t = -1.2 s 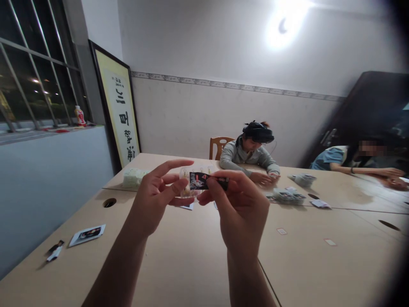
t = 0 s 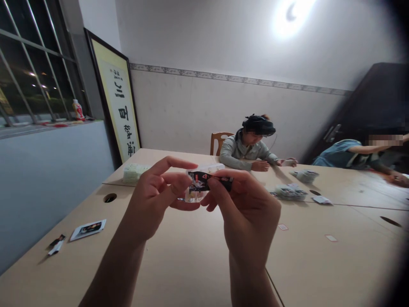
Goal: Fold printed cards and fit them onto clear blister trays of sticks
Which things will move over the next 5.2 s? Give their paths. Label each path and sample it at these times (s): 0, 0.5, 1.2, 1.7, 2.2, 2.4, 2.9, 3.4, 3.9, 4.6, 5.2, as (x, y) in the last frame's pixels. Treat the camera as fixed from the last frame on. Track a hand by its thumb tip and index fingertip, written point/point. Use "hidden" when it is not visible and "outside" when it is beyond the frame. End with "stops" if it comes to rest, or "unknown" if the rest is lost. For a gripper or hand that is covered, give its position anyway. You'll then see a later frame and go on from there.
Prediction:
left hand: (193, 176)/(194, 168) (193, 174)/(195, 170) (195, 171)/(193, 170) (195, 170)/(191, 171) (192, 167)/(190, 173) (200, 175)/(191, 175) (193, 169)/(185, 179) (201, 178)/(190, 178) (190, 167)/(186, 174) (194, 171)/(187, 173) (192, 169)/(186, 169)
right hand: (210, 179)/(211, 177) (209, 179)/(211, 177) (207, 178)/(210, 178) (206, 178)/(209, 179) (205, 179)/(209, 180) (205, 178)/(209, 181) (202, 179)/(207, 178) (202, 177)/(205, 175) (205, 175)/(204, 175) (208, 174)/(206, 174) (214, 173)/(224, 182)

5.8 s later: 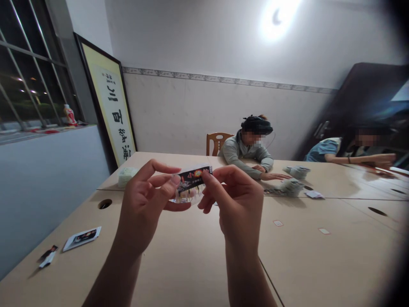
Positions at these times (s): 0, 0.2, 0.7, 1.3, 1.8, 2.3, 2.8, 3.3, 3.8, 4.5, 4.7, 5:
black printed label: (192, 178) (191, 179) (191, 180) (192, 181) (192, 182) (192, 182) (189, 184) (191, 188) (187, 182) (187, 203) (189, 206) (191, 215)
clear blister tray of sticks: (189, 187) (190, 187) (190, 189) (192, 189) (192, 189) (192, 191) (192, 196) (192, 200) (187, 195) hidden hidden hidden
left hand: (183, 174)/(176, 175) (184, 174)/(175, 174) (184, 178)/(175, 179) (184, 179)/(175, 181) (187, 180)/(178, 181) (187, 183)/(175, 182) (186, 178)/(173, 178) (197, 194)/(177, 181) (188, 186)/(172, 174) (177, 194)/(182, 171) (180, 198)/(182, 167) unknown
right hand: (201, 170)/(210, 183) (203, 170)/(208, 183) (202, 170)/(212, 187) (203, 171)/(212, 189) (204, 172)/(213, 190) (201, 172)/(216, 193) (202, 175)/(220, 184) (189, 177)/(198, 187) (197, 181)/(194, 173) (199, 221)/(186, 172) (200, 229)/(183, 178) (203, 239)/(182, 196)

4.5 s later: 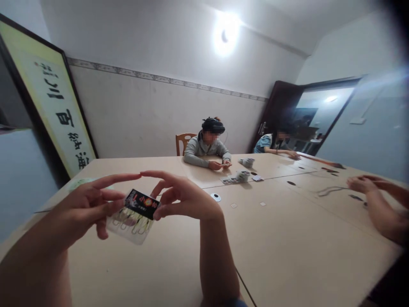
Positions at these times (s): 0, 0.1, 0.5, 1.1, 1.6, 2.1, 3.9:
black printed label: (142, 204) (145, 207) (147, 215) (220, 180) hidden hidden hidden
clear blister tray of sticks: (133, 218) (135, 221) (133, 236) (217, 178) (220, 183) (214, 182) (205, 185)
clear blister tray of sticks: hidden hidden hidden hidden hidden (78, 189) (152, 236)
right hand: (152, 217)/(139, 175) (154, 224)/(137, 182) (159, 234)/(138, 199) (215, 182)/(220, 180) (219, 183)/(223, 183) (212, 181)/(216, 179) (157, 198)/(159, 195)

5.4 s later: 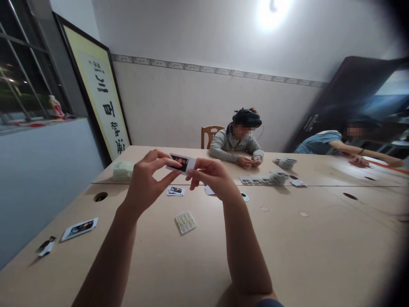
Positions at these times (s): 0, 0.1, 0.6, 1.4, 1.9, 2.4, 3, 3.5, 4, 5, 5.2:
white card with black printed label: (181, 163) (184, 162) (192, 166) (207, 138) (206, 138) (207, 138) (202, 141) (187, 154) (191, 162) (195, 168) (194, 167)
left hand: (180, 169)/(180, 164) (181, 168)/(183, 166) (183, 171)/(186, 170) (187, 168)/(189, 172) (194, 172)/(195, 171) (180, 164)/(180, 170) (126, 175)/(113, 179) (113, 151)/(116, 159) (183, 168)/(188, 163) (185, 173)/(189, 173) (185, 173)/(189, 174)
right hand: (185, 172)/(190, 176) (186, 173)/(191, 176) (187, 173)/(190, 178) (209, 152)/(213, 160) (209, 152)/(212, 161) (210, 153)/(213, 161) (206, 156)/(206, 162) (191, 164)/(198, 171) (186, 169)/(186, 171) (189, 172)/(189, 180) (189, 172)/(189, 180)

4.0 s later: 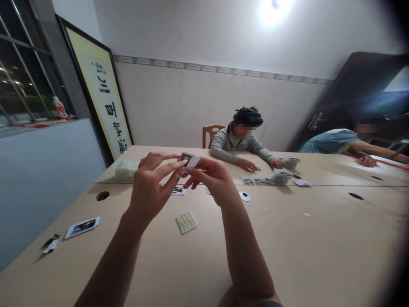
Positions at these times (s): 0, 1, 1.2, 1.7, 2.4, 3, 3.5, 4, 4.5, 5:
white card with black printed label: (189, 161) (192, 167) (191, 167) (190, 167) (190, 168) (188, 163) (190, 165) (190, 166) (185, 164) (181, 166)
left hand: (182, 168)/(187, 163) (183, 172)/(188, 173) (183, 173)/(188, 173) (181, 173)/(185, 173) (182, 174)/(184, 177) (181, 172)/(183, 174) (182, 172)/(182, 176) (180, 172)/(182, 176) stops
right hand: (185, 168)/(184, 170) (187, 171)/(188, 179) (187, 171)/(188, 179) (187, 173)/(186, 181) (187, 174)/(188, 182) (186, 174)/(189, 182) (187, 174)/(189, 182) (186, 175)/(188, 182) (186, 176)/(195, 185) (183, 178)/(192, 188)

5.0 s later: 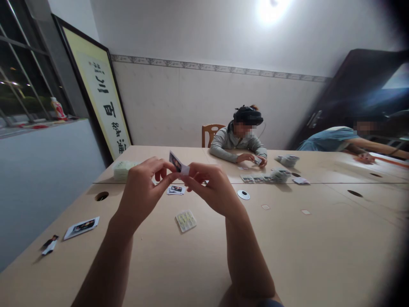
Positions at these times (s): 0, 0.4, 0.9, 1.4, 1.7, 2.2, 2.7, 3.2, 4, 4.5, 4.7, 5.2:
white card with black printed label: (178, 165) (180, 165) (180, 167) (183, 167) (181, 169) (179, 167) (179, 170) (183, 172) (182, 170) (182, 171) (183, 171) (191, 168)
left hand: (181, 171)/(176, 176) (178, 170)/(174, 175) (178, 173)/(178, 176) (178, 174)/(177, 179) (177, 173)/(175, 178) (172, 170)/(171, 169) (179, 173)/(175, 178) (176, 172)/(172, 170) (177, 172)/(169, 175) (179, 175)/(172, 184) (176, 174)/(169, 184) (174, 174)/(170, 180)
right hand: (180, 177)/(190, 187) (182, 177)/(192, 186) (183, 179)/(189, 188) (180, 177)/(188, 187) (184, 176)/(191, 187) (187, 173)/(192, 183) (184, 177)/(185, 184) (188, 175)/(184, 171) (192, 172)/(188, 169) (190, 172)/(188, 169) (193, 170)/(192, 167) (203, 166)/(203, 161)

